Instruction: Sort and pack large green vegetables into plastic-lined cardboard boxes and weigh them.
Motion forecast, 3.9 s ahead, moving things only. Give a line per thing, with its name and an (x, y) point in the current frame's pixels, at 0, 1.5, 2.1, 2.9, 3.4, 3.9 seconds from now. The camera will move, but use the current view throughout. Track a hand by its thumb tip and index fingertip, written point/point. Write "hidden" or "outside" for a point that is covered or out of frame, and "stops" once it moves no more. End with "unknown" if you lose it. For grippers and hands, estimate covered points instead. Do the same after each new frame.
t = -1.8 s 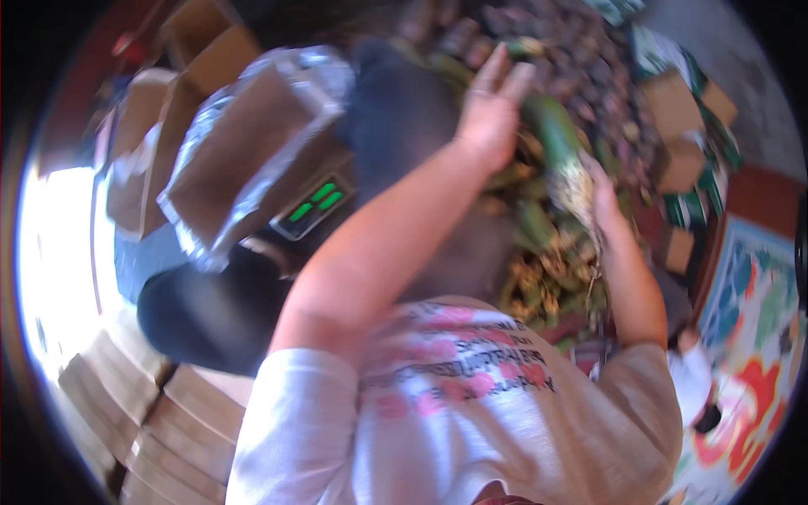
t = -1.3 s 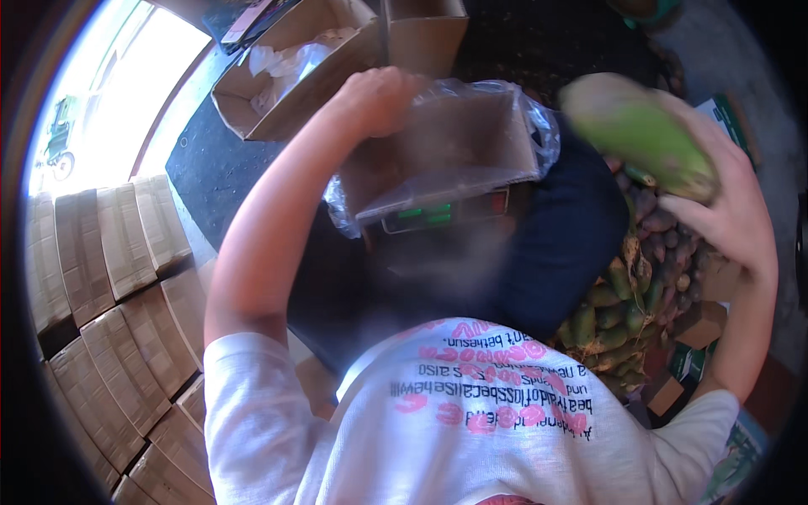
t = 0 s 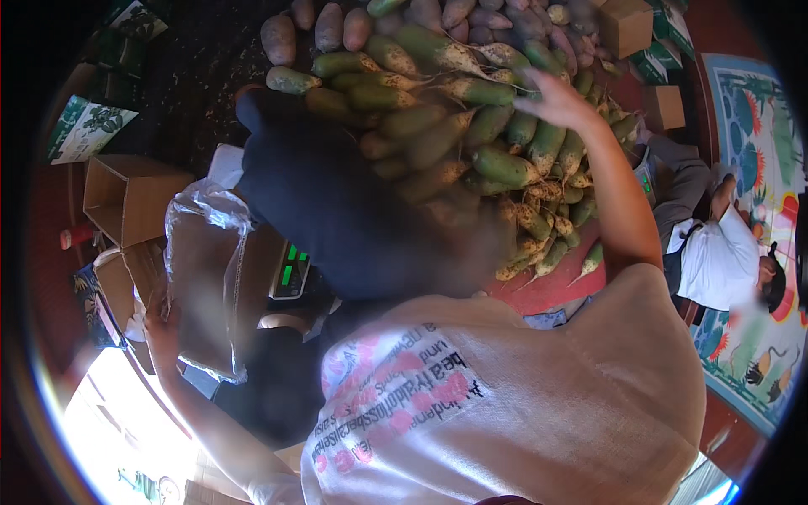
large green radish: hidden (462, 103) (474, 106) (138, 231) hidden hidden
left hand: (174, 302)/(164, 279) (385, 60)/(410, 54) (414, 76)/(414, 59) (145, 306)/(130, 290) (176, 310)/(173, 298) (175, 316)/(170, 301)
right hand: (512, 105)/(514, 67) (522, 138)/(452, 105) (511, 115)/(449, 120) (129, 330)/(98, 267) (225, 288)/(207, 289) (225, 286)/(217, 285)

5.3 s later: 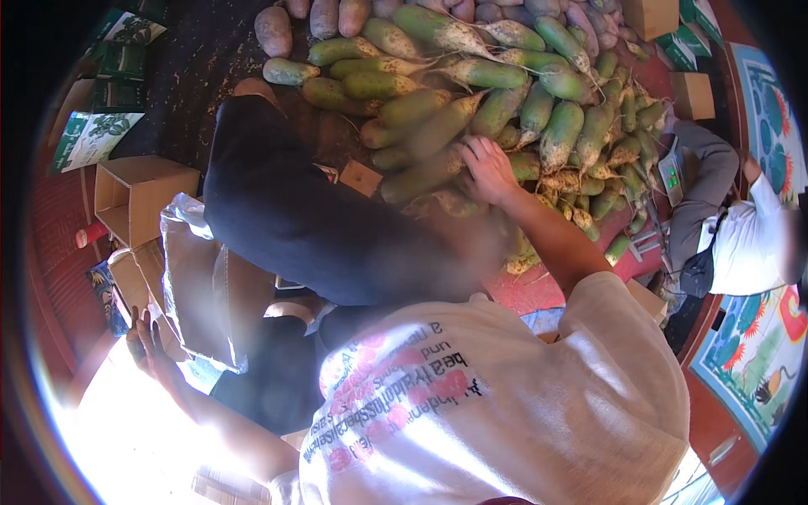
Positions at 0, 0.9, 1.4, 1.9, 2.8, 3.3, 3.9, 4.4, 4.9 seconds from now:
large green radish: hidden hidden hidden hidden (485, 57) (487, 67) (490, 63) (420, 5) (155, 134)
left hand: (139, 326)/(144, 324) (129, 350)/(131, 328) (126, 339)/(132, 320) (129, 351)/(132, 331) (368, 61)/(351, 20) (411, 100)/(364, 25) (344, 82)/(342, 34) (194, 99)/(203, 64) (98, 366)/(93, 350)
right hand: (469, 169)/(460, 140) (560, 100)/(551, 62) (507, 94)/(490, 63) (413, 115)/(394, 92) (477, 69)/(432, 46) (499, 88)/(373, 93) (476, 104)/(367, 105) (318, 93)/(249, 16) (116, 355)/(83, 344)

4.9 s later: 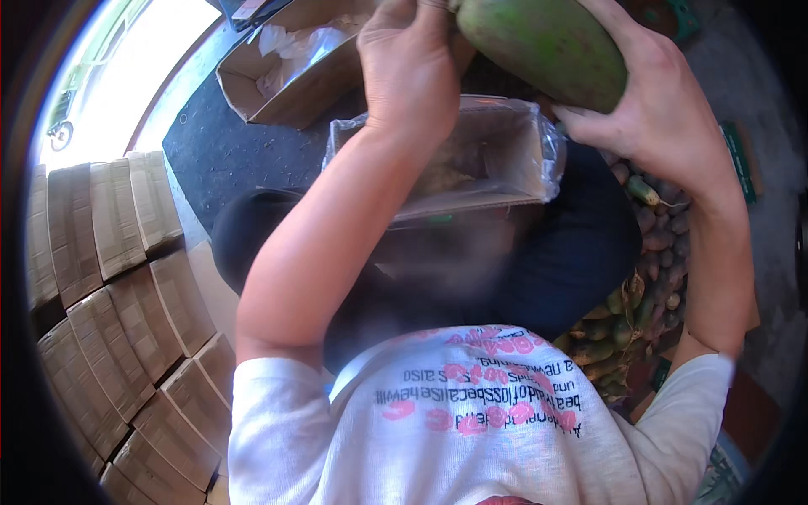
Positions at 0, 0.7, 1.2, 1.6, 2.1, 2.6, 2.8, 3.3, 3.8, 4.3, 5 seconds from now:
plastic-lined cardboard box: (454, 158) (454, 158) (438, 174) (434, 173) (464, 157) (450, 164) stops
large green radish: (543, 48) (473, 132) (445, 156) (428, 170) (428, 170) (428, 170) (428, 170) hidden hidden hidden hidden
large green radish: (572, 282) (572, 282) (572, 282) (572, 282) (572, 282) (572, 282) (572, 282) (572, 282) (572, 282) (560, 272) (636, 325)
left hand: outside (301, 65)/(304, 50) (357, 127)/(356, 120) (364, 112)/(361, 100) (484, 151)/(534, 125) (585, 271)/(645, 275) (584, 286)/(646, 286) (545, 201)/(560, 184) (307, 71)/(305, 65) (356, 104)/(341, 55) (659, 291)/(655, 285)
right hand: (567, 111)/(560, 3) (438, 128)/(402, 80) (424, 188)/(393, 166) (436, 152)/(432, 146) (603, 150)/(603, 130) (599, 203)/(600, 195) (585, 213)/(585, 199) (676, 223)/(684, 200) (589, 330)/(596, 311) (576, 295)/(579, 264) (637, 340)/(622, 311)

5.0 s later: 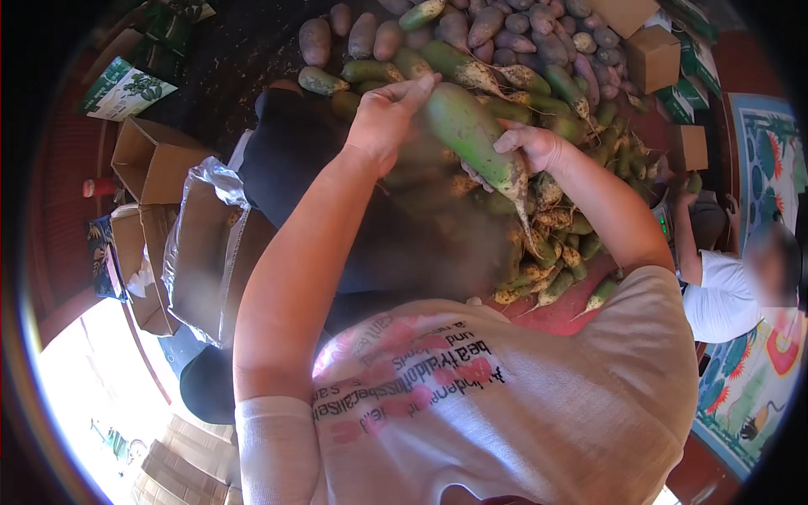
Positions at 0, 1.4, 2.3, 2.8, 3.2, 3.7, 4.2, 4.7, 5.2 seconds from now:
plastic-lined cardboard box: (215, 252) (218, 272) (217, 268) (220, 267) stops
large green radish: (476, 136) (179, 268) (227, 282) (234, 291) (225, 267) (225, 267) (225, 267) hidden hidden
left hand: (434, 83)/(439, 80) (176, 271)/(171, 253) (173, 279)/(173, 263) (177, 280)/(176, 266) (161, 270)/(153, 258) (147, 290)/(143, 281) (136, 290)/(135, 279) (120, 299)/(123, 290) (125, 290)/(119, 279)
right hand: (500, 146)/(458, 140) (186, 252)/(160, 247) (212, 264)/(203, 274) (218, 276)/(216, 278) (134, 185)/(128, 165) (465, 81)/(469, 64) (573, 142)/(580, 143) (489, 281)/(487, 269) (505, 292)/(513, 278)

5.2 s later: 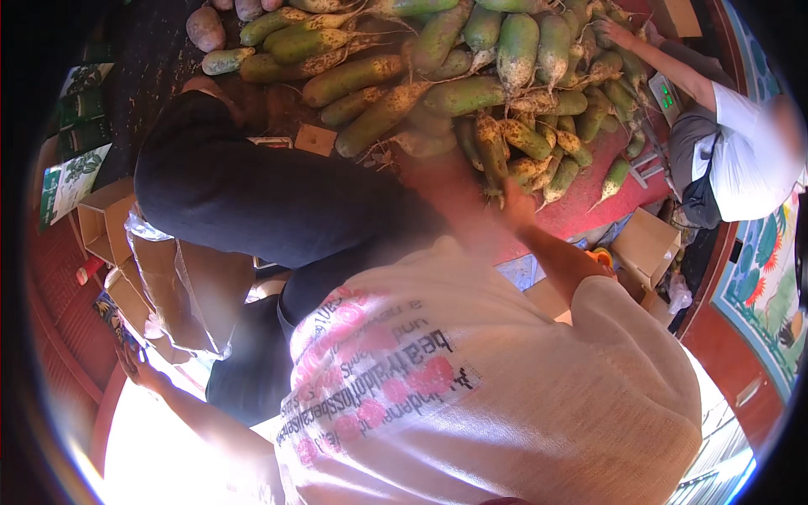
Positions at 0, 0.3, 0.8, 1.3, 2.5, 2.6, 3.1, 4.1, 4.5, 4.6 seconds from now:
green radish: hidden hidden hidden hidden (508, 25) (444, 51) (366, 48) (366, 48) hidden hidden
plump green radish: (518, 53) (518, 53) (518, 53) (518, 53) (518, 53) (518, 53) (518, 53) (495, 8) hidden (50, 325)
left hand: (132, 346)/(125, 339) (136, 359)/(124, 352) (135, 358)/(124, 354) (140, 353)/(133, 347) (114, 345)/(105, 336) (122, 344)/(112, 335) (122, 343)/(113, 335) (118, 350)/(110, 342) (126, 325)/(120, 316) (141, 328)/(135, 318)
right hand: (498, 202)/(503, 183) (527, 153)/(540, 127) (538, 176)/(550, 156) (542, 123)/(555, 117) (530, 28)/(478, 30) (454, 80)/(465, 56) (465, 38)/(504, 23) (529, 12)/outside unknown

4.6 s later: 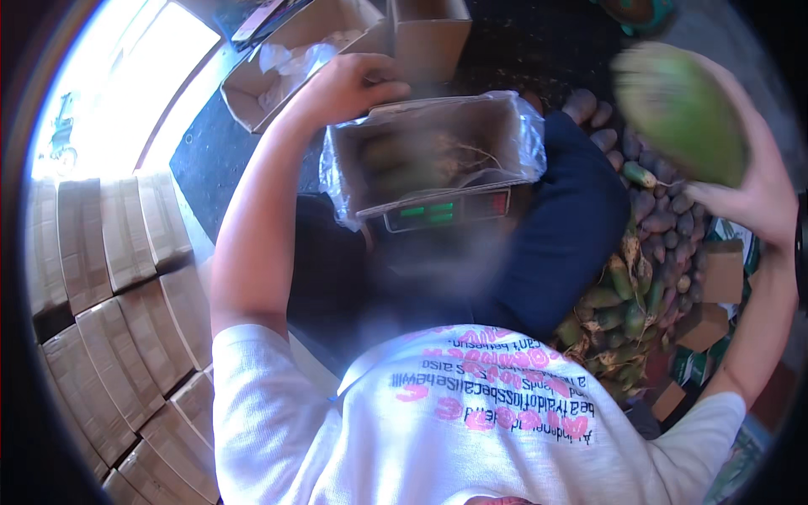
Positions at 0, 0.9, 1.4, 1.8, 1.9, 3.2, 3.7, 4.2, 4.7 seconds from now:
plastic-lined cardboard box: (433, 158) (433, 158) (433, 158) (434, 155) (435, 155) (445, 177) stops
plump green radish: (682, 116) (410, 159) (410, 159) (388, 165) (387, 163) (512, 102) (509, 105) (509, 118) (471, 129)
left hand: (402, 87)/(399, 69) (361, 84)/(357, 65) (351, 81)/(351, 66) (387, 116)/(391, 92) (383, 115)/(387, 94) (469, 173)/(470, 165) (472, 172)/(473, 172) (464, 175)/(474, 171) (454, 185)/(460, 171)
right hand: (691, 195)/(682, 66) (503, 133)/(501, 97) (527, 152)/(522, 120) (418, 178)/(395, 140) (416, 178)/(387, 141) (488, 129)/(538, 69) (491, 125)/(535, 76) (494, 138)/(537, 84) (469, 148)/(488, 92)

